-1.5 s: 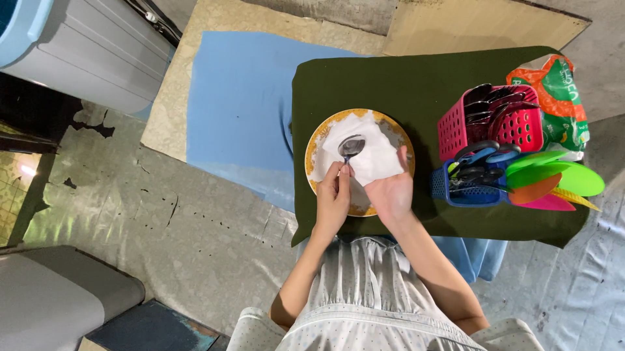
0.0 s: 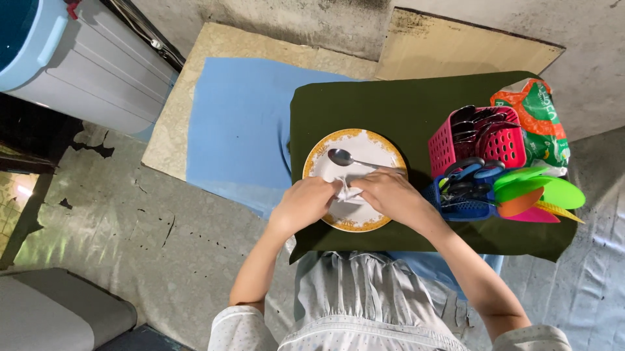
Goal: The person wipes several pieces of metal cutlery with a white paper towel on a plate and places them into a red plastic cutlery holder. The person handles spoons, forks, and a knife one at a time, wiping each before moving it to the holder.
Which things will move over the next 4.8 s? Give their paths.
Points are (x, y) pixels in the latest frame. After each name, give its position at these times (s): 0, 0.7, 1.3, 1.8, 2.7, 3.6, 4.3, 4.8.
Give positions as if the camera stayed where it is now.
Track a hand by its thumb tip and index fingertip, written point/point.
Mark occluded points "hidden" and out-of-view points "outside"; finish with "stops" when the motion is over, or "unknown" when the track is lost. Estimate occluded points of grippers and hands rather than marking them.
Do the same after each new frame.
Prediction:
white paper towel: (347, 191) (362, 158) (369, 160) (339, 191) (363, 172) (374, 158) (356, 162) (347, 174)
metal spoon: (339, 187) (349, 183) (350, 186) (332, 189) (349, 185) (359, 177) (368, 153) (365, 156)
left hand: (329, 196)/(332, 199) (346, 190)/(354, 199) (344, 192)/(348, 202) (320, 202)/(323, 203) (338, 198)/(345, 206) (348, 198)/(351, 204) (341, 189)/(341, 197) (338, 186)/(335, 196)
right hand: (368, 189)/(350, 184) (368, 166)/(363, 182) (369, 168)/(374, 184) (356, 191)/(346, 189) (375, 175)/(371, 186) (360, 158)/(364, 163) (349, 167)/(354, 173) (337, 176)/(347, 186)

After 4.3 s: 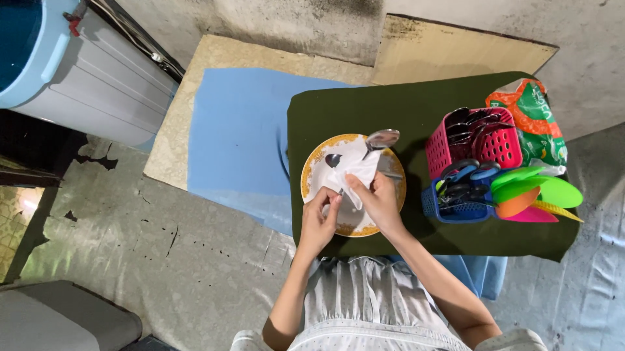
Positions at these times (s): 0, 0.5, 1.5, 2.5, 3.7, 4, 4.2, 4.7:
white paper towel: (352, 170) (344, 182) (341, 182) (360, 176) (488, 236) (539, 265) (537, 268) (462, 233)
metal spoon: (363, 161) (361, 163) (352, 160) (363, 166) (447, 233) (494, 234) (495, 233) (442, 228)
left hand: (338, 197)/(339, 205) (335, 194)/(333, 204) (331, 196)/(333, 204) (340, 203)/(342, 213) (403, 241)/(399, 243) (445, 222)/(439, 222) (449, 218)/(444, 217) (430, 226)/(433, 219)
right hand: (345, 176)/(351, 181) (334, 185)/(344, 194) (330, 180)/(338, 191) (350, 174)/(357, 186) (493, 234)/(491, 243) (546, 264)/(544, 258) (544, 267)/(537, 255) (486, 233)/(466, 231)

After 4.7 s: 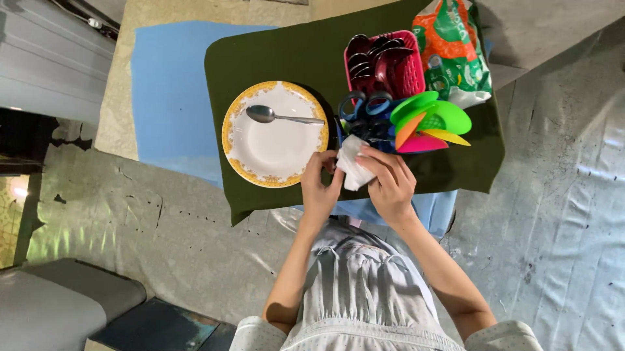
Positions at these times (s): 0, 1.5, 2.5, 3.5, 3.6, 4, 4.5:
white paper towel: (353, 163) (280, 149) (283, 124) (267, 115) (269, 113) (281, 109) (256, 124)
metal spoon: (341, 161) hidden (324, 138) stops
metal spoon: (282, 117) (282, 117) (267, 118) (207, 98) (217, 108) (253, 125) (254, 138)
left hand: (340, 162)/(339, 155) (259, 140)/(254, 129) (269, 123)/(264, 111) (203, 97)/(217, 98) (209, 105)/(222, 107) (251, 133)/(262, 135) (259, 152)/(270, 145)
right hand: (378, 159)/(356, 160) (296, 155)/(286, 144) (290, 129)/(294, 126) (270, 111)/(274, 111) (276, 108)/(270, 108) (290, 114)/(279, 108) (250, 128)/(254, 143)

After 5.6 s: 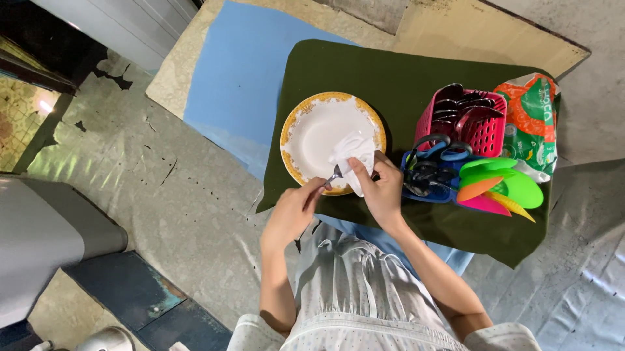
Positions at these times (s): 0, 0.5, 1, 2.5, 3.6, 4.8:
white paper towel: (353, 158) (330, 179) (331, 181) (330, 155) (340, 130) (329, 138)
metal spoon: (332, 177) (314, 182) (317, 188) (314, 159) (331, 149) (314, 150)
left hand: (323, 191)/(329, 189) (299, 186)/(307, 189) (305, 192)/(312, 193) (298, 169)/(305, 172) (326, 160)/(333, 168) (299, 160)/(302, 165)
right hand: (350, 158)/(358, 178) (341, 183)/(337, 178) (349, 178)/(339, 180) (340, 153)/(337, 155) (330, 134)/(327, 150) (344, 142)/(346, 148)

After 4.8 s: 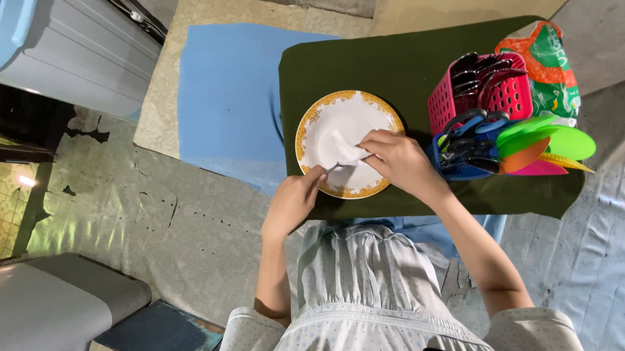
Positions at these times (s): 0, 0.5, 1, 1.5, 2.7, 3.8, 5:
white paper towel: (347, 151) (381, 141) (370, 147) (349, 177) (379, 129) (359, 148) (373, 105)
metal spoon: (335, 167) (353, 169) (351, 173) (335, 185) (365, 156) (361, 145) (356, 151)
left hand: (322, 180)/(325, 184) (344, 183)/(354, 190) (343, 187)/(346, 191) (332, 196)/(333, 192) (341, 187)/(347, 197) (341, 185)/(345, 194) (335, 195)/(339, 203)
right hand: (363, 151)/(367, 157) (372, 154)/(370, 165) (361, 159)/(376, 169) (368, 165)/(362, 172) (364, 139)/(373, 150) (343, 154)/(354, 164) (371, 120)/(377, 124)

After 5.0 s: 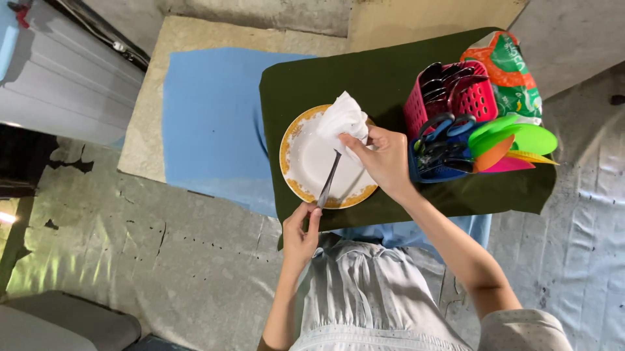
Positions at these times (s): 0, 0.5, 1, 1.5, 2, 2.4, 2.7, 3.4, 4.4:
white paper towel: (344, 122) (371, 129) (527, 78) (548, 98) (486, 105) (496, 113) (544, 128) (531, 233) (457, 232)
metal spoon: (334, 166) (342, 153) (449, 99) (482, 111) (455, 107) hidden hidden hidden hidden
left hand: (317, 210)/(321, 218) (305, 179)/(311, 187) (413, 120)/(414, 118) (464, 115)/(463, 115) (431, 124)/(431, 118) (418, 134)/(421, 131) (425, 161)/(427, 160) (422, 214)/(422, 212) (438, 208)/(438, 211)
right hand: (343, 136)/(349, 139) (399, 144)/(393, 138) (547, 91)/(540, 79) (572, 95)/(565, 91) (511, 100)/(504, 99) (511, 115)/(506, 112) (553, 137)/(556, 114) (548, 231)/(532, 213) (453, 215)/(454, 215)

